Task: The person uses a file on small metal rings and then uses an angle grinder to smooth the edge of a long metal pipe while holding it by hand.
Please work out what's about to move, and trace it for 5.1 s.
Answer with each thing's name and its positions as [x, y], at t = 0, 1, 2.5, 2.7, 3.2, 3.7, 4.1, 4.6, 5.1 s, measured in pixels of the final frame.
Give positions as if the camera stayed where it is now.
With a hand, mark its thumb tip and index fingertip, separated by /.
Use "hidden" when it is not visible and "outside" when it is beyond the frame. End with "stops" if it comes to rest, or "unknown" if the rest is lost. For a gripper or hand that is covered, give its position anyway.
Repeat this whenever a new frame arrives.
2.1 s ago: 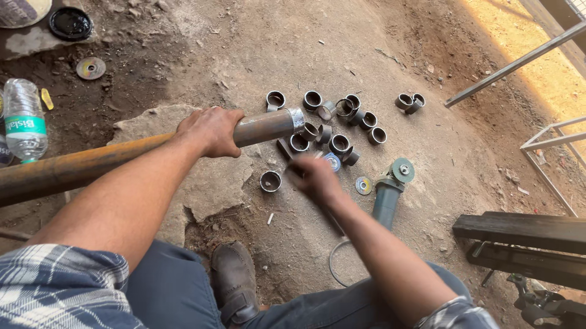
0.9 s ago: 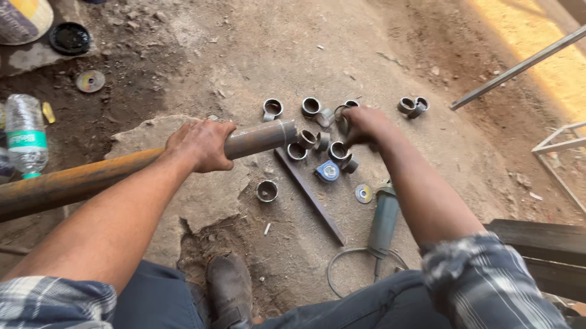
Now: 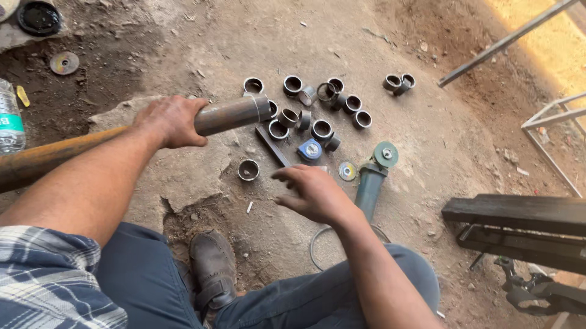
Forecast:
long rusty metal pipe: [133, 139] [103, 146] [103, 145] [104, 146] [104, 146] [107, 146] [107, 146] [104, 144] [100, 147]
right hand: [273, 197]/[272, 171] [272, 202]/[268, 175] [279, 165]/[298, 111] [280, 159]/[319, 100] [349, 152]/[427, 98] [375, 116]/[439, 79] [352, 120]/[402, 85] [380, 117]/[432, 92] [287, 151]/[317, 99]

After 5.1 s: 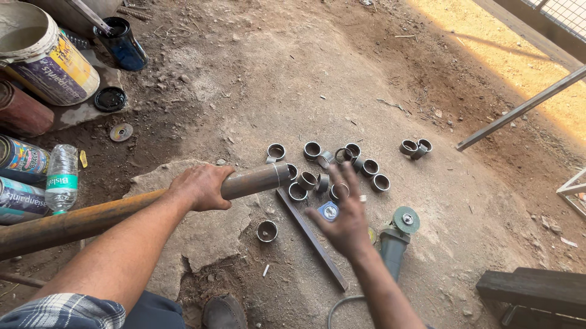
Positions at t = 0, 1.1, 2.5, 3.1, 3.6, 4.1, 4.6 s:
long rusty metal pipe: [145, 206] [120, 211] [125, 213] [134, 210] [120, 221] [125, 217] [125, 217]
green angle grinder: [394, 247] [394, 247] [401, 248] [433, 187] [344, 234] [348, 214] [358, 219]
left hand: [227, 207]/[230, 177] [232, 201]/[233, 177] [239, 201]/[236, 181] [241, 201]/[239, 178] [264, 209]/[258, 161] [351, 248]/[338, 219] [358, 258]/[348, 229]
right hand: [304, 213]/[333, 166] [317, 203]/[336, 162] [390, 248]/[413, 253] [439, 180]/[427, 172] [342, 206]/[346, 205] [356, 191]/[351, 183] [392, 188]/[353, 181]

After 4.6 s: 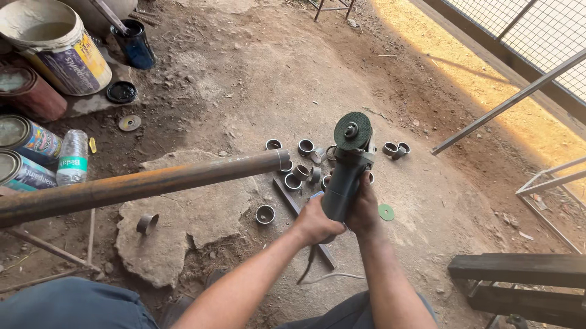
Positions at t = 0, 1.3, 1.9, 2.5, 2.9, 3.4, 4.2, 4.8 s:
long rusty metal pipe: [145, 184] [162, 179] [131, 184] [113, 187] [126, 185] [143, 182] stops
green angle grinder: [346, 175] [337, 182] [317, 191] [322, 193] [323, 184] [314, 190] stops
left hand: [340, 228]/[332, 207] [249, 188]/[251, 154] [206, 180]/[209, 167] [213, 183]/[211, 168] stops
right hand: [370, 172]/[339, 166] [332, 178]/[329, 176] [309, 191]/[312, 181] [312, 195]/[318, 187] [312, 191]/[316, 181] [301, 194]/[310, 188] stops

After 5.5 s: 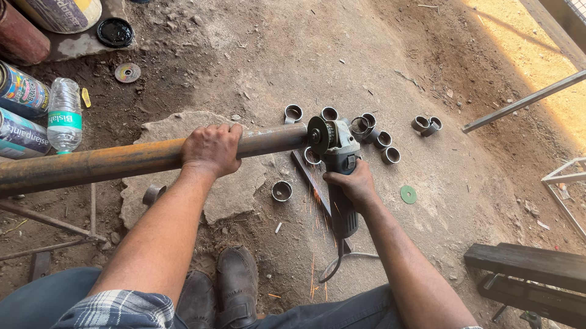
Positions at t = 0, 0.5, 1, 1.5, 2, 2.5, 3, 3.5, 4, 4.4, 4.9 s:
green angle grinder: [340, 174] [340, 174] [352, 166] [345, 172] [344, 173] [345, 173] stops
right hand: [325, 177]/[336, 169] [326, 177]/[337, 168] [337, 170]/[345, 161] [330, 175]/[340, 164] [329, 177]/[340, 166] [329, 177]/[341, 165] [329, 178]/[339, 166] [329, 179]/[340, 167] [332, 177]/[343, 165] stops

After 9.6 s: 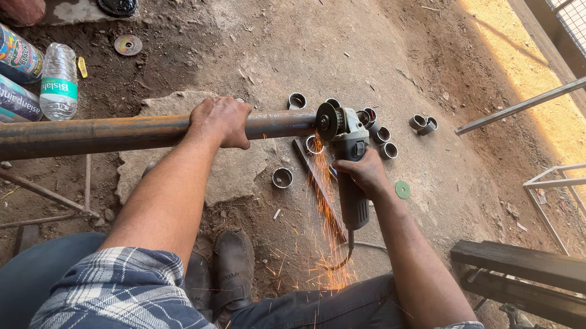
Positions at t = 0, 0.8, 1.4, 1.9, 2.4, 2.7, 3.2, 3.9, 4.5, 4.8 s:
left hand: [241, 146]/[243, 120] [241, 145]/[242, 120] [242, 146]/[243, 120] [242, 146]/[243, 120] [241, 146]/[242, 121] [243, 144]/[245, 121] [234, 133]/[241, 117] stops

